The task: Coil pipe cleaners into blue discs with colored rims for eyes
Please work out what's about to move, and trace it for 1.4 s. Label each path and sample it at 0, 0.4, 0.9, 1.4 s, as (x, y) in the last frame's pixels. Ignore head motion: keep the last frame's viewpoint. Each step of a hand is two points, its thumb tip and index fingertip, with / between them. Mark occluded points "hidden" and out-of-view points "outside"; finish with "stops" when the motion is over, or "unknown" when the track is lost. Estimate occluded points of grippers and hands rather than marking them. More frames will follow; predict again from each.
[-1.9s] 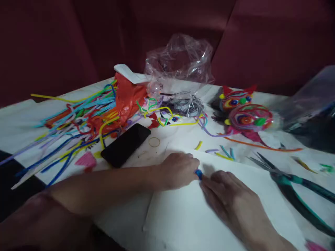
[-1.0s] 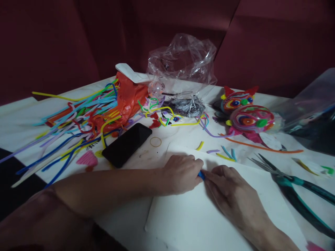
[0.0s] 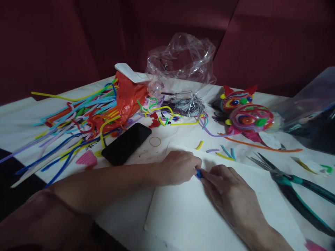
right hand: (207, 177)/(202, 176) (207, 177)/(201, 175) (215, 178)/(209, 176) (205, 184)/(198, 171)

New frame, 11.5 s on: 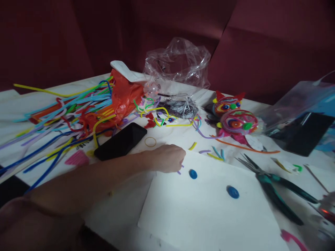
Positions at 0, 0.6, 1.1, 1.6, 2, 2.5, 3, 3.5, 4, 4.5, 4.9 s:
short purple pipe cleaner: (180, 171) (183, 171) (193, 167) (195, 167) (197, 162) (194, 167) (189, 172) (190, 172) stops
left hand: (177, 165)/(178, 167) (180, 165)/(181, 168) (188, 169)/(190, 171) (193, 170)/(193, 163) (196, 167)/(193, 168) (191, 170)/(193, 164) (187, 168)/(188, 168) (192, 176)/(191, 172) (192, 175)/(190, 172) (192, 174)/(196, 168) (191, 174)/(197, 168)

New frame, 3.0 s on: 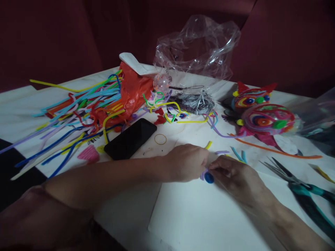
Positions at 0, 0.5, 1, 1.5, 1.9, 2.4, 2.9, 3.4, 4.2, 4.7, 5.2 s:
left hand: (202, 169)/(203, 170) (207, 179)/(206, 174) (207, 177)/(205, 174) (207, 177)/(211, 170) (206, 177)/(213, 170) (204, 176)/(207, 172) (203, 176)/(204, 176) (204, 176)/(204, 175) (202, 173)/(208, 174) stops
right hand: (213, 169)/(208, 172) (213, 169)/(207, 172) (215, 169)/(210, 172) (217, 175)/(209, 177) (213, 181)/(208, 176) (214, 179)/(208, 176) (215, 180)/(207, 176) (212, 181)/(206, 177) (214, 180)/(206, 177) stops

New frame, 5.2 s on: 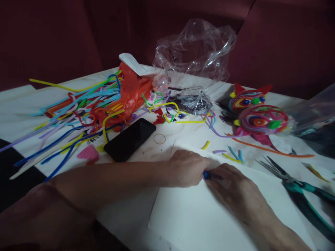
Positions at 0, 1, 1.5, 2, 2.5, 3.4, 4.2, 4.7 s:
left hand: (201, 173)/(206, 172) (199, 212)/(198, 184) (197, 208)/(193, 182) (196, 209)/(192, 183) (202, 207)/(194, 181) (198, 212)/(198, 180) (195, 212)/(198, 178) (200, 205)/(195, 180)

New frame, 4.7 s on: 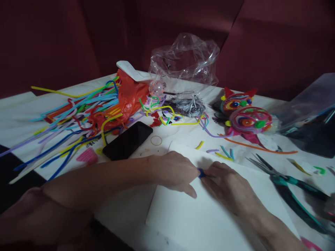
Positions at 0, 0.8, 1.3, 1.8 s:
left hand: (195, 201)/(190, 178) (198, 210)/(191, 178) (199, 213)/(191, 186) (200, 218)/(194, 187)

